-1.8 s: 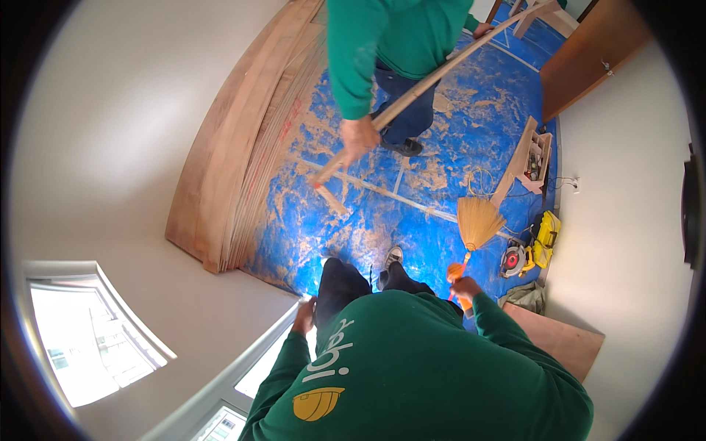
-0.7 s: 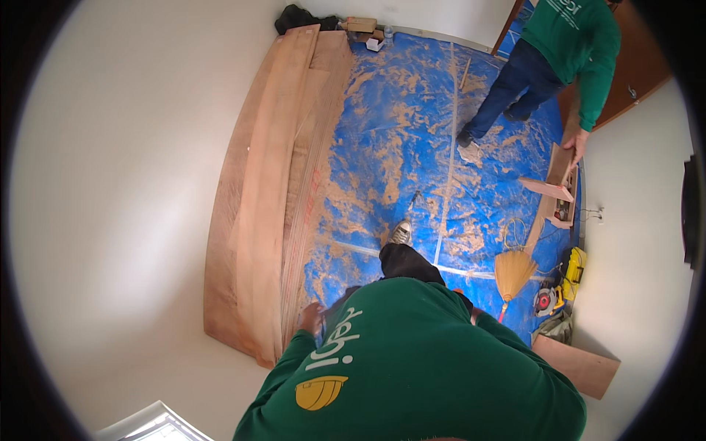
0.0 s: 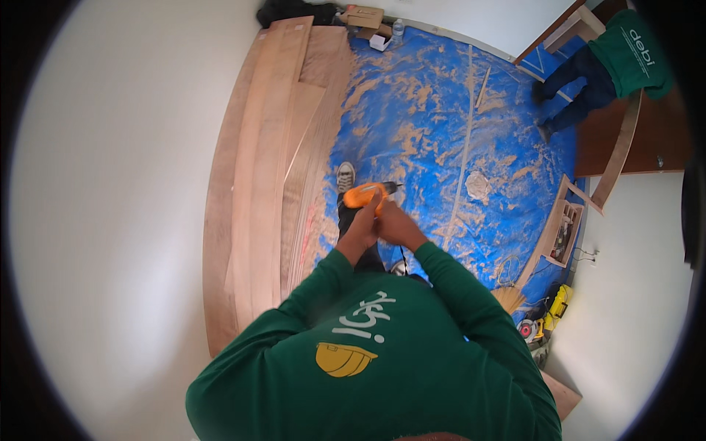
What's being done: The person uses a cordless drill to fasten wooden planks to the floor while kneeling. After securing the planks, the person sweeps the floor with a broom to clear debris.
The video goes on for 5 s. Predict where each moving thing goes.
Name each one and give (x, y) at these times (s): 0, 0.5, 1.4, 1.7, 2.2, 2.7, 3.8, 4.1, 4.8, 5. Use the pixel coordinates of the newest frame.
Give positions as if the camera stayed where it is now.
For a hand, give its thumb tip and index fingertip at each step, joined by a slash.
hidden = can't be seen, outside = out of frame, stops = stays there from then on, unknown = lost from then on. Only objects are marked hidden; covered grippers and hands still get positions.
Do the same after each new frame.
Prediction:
orange cordless drill: (368, 196) (259, 138) (447, 155) (569, 202) (613, 223) (609, 201) (583, 216) stops
black drill battery pack: hidden (279, 160) (435, 201) (537, 241) (581, 248) (588, 289) (576, 234) (584, 231) (587, 242) (593, 246)
black charger cable: hidden hidden hidden (580, 249) (580, 249) (580, 249) (580, 249) (580, 249) (586, 236) (605, 243)
left hand: (375, 193)/(385, 199) (268, 142)/(269, 143) (444, 172)/(443, 173) (558, 205)/(554, 209) (602, 224)/(597, 230) (601, 210)/(599, 206) (582, 216)/(579, 214) (579, 211)/(580, 209) (583, 231)/(580, 230) (599, 236)/(596, 236)
right hand: (373, 228)/(374, 211) (412, 224)/(411, 225) (442, 198)/(438, 200) (553, 252)/(542, 242) (589, 247)/(580, 246) (589, 297)/(587, 289) (577, 238)/(575, 233) (585, 235)/(582, 230) (589, 243)/(585, 240) (596, 243)/(592, 248)

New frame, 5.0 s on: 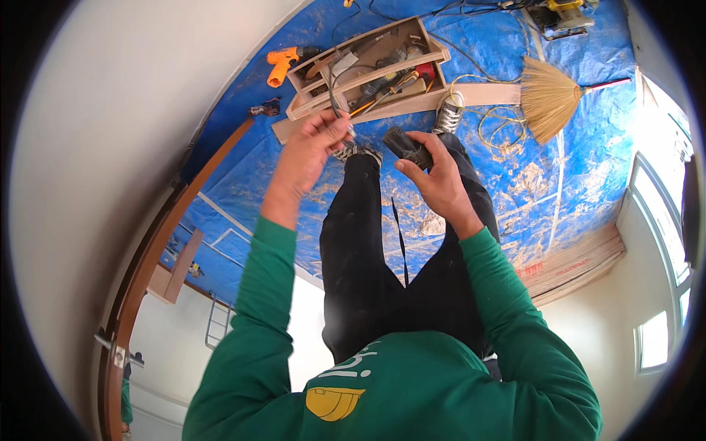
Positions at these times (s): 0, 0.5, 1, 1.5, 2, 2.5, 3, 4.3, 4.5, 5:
black drill battery pack: (408, 148) (411, 218) (416, 274) (397, 299) (375, 232) (311, 38) (321, 45) hidden hidden hidden
black charger cable: (334, 100) (311, 144) (310, 192) (295, 263) (283, 266) (307, 5) (367, 20) (363, 0) stops
left hand: (342, 122)/(349, 118) (355, 160)/(362, 138) (366, 218)/(363, 179) (347, 241)/(343, 203) (264, 198)/(292, 144) (352, 241)/(340, 228) (339, 240)/(331, 230) (563, 187)/(554, 174) (571, 151)/(561, 145) (646, 166)/(634, 152)
right hand: (400, 164)/(410, 138) (410, 241)/(427, 192) (416, 291)/(442, 254) (394, 317)/(414, 277) (374, 258)/(385, 199) (303, 42)/(317, 32) (318, 38)/(325, 33) (598, 273)/(597, 267) (604, 271)/(603, 265) (642, 253)/(638, 251)

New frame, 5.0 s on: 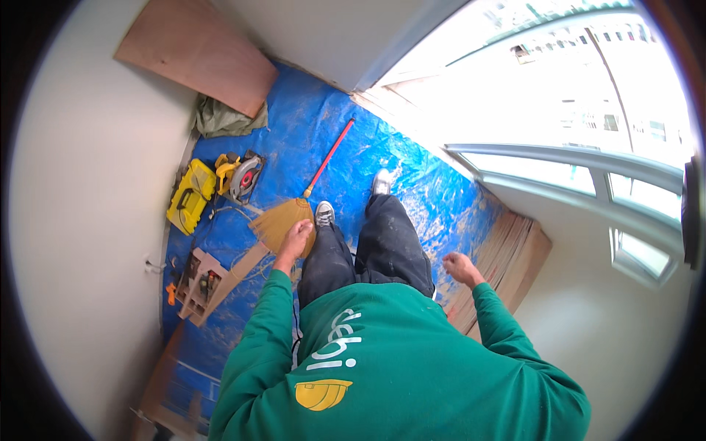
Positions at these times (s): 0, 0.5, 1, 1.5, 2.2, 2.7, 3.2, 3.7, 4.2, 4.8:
straw broom with red handle: (304, 198) (304, 198) (306, 204) (349, 150) (492, 101) (451, 103) (301, 89) (341, 148) (287, 110) (291, 207)
left hand: (311, 226)/(309, 223) (358, 223)/(334, 220) (359, 228)/(345, 224) (340, 240)/(342, 239) (325, 250)/(322, 250) (350, 234)/(345, 233) (362, 277)/(362, 275) (335, 278)/(336, 275) (340, 279)/(344, 276) (384, 254)/(383, 250)
right hand: (444, 262)/(443, 261) (365, 144)/(359, 139) (363, 140)/(357, 137) (463, 164)/(471, 163) (515, 135)/(517, 142) (494, 128)/(499, 133) (377, 93)/(367, 90) (416, 138)/(411, 135) (345, 122)/(344, 121) (331, 140)/(338, 139)

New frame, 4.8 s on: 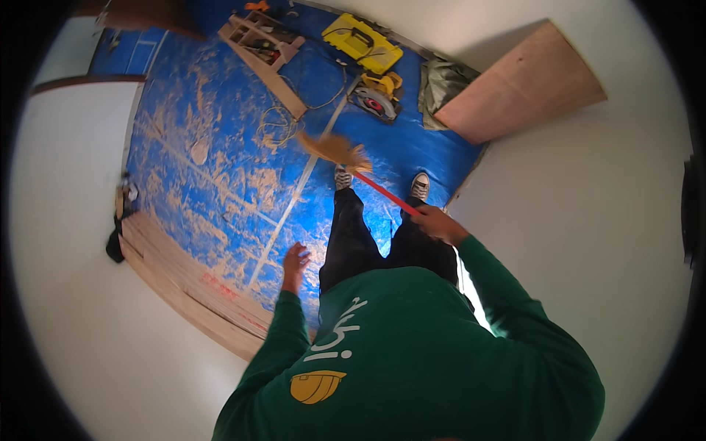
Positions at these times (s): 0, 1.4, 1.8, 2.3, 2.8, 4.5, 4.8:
straw broom with red handle: (351, 168) (255, 210) (290, 107) (287, 130) (319, 136) (249, 230) (329, 249)
left hand: (300, 248)/(301, 244) (336, 305)/(340, 300) (307, 281)/(310, 276) (358, 307)/(363, 305) (387, 262)/(388, 260) (467, 193)/(467, 187) (485, 181)/(484, 176)
right hand: (415, 218)/(414, 221) (324, 224)/(329, 221) (374, 139)/(376, 131) (350, 119)/(356, 118) (359, 140)/(362, 137) (249, 173)/(247, 174) (281, 168)/(277, 173)

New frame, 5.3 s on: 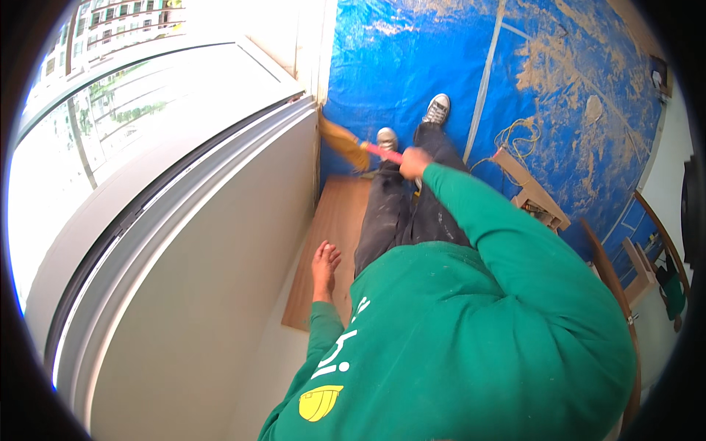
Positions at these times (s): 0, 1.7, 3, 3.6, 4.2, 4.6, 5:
straw broom with red handle: (364, 148) outside outside outside hidden outside hidden
left hand: (328, 246)/(327, 242) (275, 169)/(279, 170) unknown
right hand: (405, 168)/(409, 166) (431, 19)/(432, 23) outside (577, 21)/(575, 25) outside outside unknown

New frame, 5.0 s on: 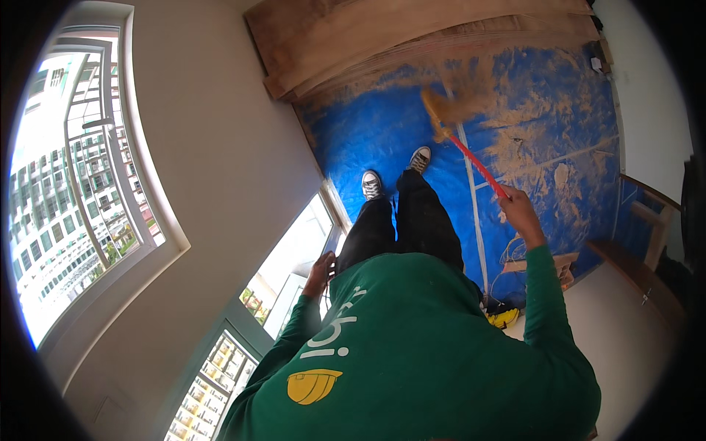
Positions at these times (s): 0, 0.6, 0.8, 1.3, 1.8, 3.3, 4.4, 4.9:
straw broom with red handle: (447, 132) (444, 76) (496, 91) (377, 119) (507, 82) (361, 91) (368, 129) (334, 103)
left hand: (330, 254)/(333, 252) (324, 227)/(319, 225) (338, 222)/(333, 218) (308, 186)/(307, 186) (293, 201)/(295, 197) (293, 221)/(292, 220) (289, 215)/(292, 216) (290, 231)/(288, 229)
right hand: (497, 198)/(496, 188) (464, 147)/(463, 140) (500, 169)/(498, 161) (445, 169)/(444, 172) (494, 149)/(491, 144) (396, 152)/(391, 151) (440, 220)/(433, 215) (365, 121)/(362, 125)

